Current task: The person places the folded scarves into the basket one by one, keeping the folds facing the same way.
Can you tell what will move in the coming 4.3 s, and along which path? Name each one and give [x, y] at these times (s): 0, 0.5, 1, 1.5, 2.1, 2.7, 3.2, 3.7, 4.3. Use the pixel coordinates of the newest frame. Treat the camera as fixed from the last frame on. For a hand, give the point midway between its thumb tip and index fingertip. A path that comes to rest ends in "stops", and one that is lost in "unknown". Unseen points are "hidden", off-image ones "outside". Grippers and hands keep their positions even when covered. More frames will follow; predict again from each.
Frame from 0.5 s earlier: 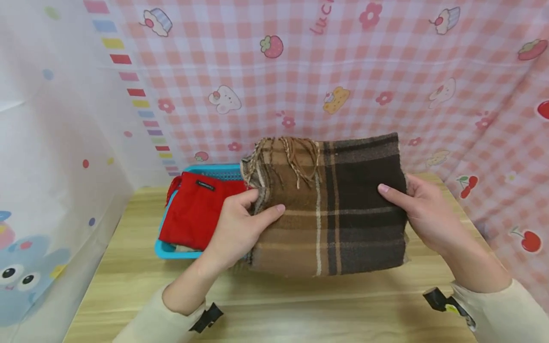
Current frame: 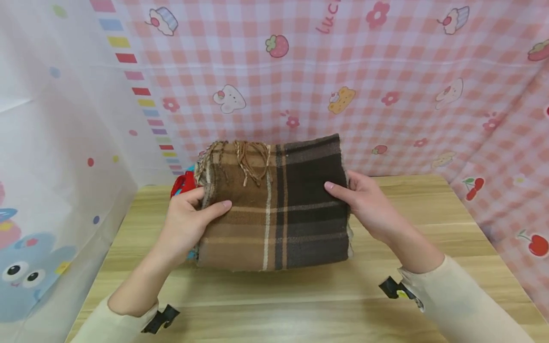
brown plaid folded scarf: [273, 206] [249, 214] [243, 210] [243, 210] [243, 210] [244, 210] [244, 210] [261, 214] hidden
blue plastic basket: [239, 211] [239, 211] [239, 211] [239, 211] [239, 211] [239, 211] [240, 211] [255, 216] hidden
left hand: [233, 199] [216, 201] [213, 200] [206, 209] [205, 210] [183, 196] [179, 202] [192, 206] unknown
right hand: [318, 181] [290, 191] [280, 191] [283, 194] [286, 199] [303, 190] [307, 203] [321, 205] unknown

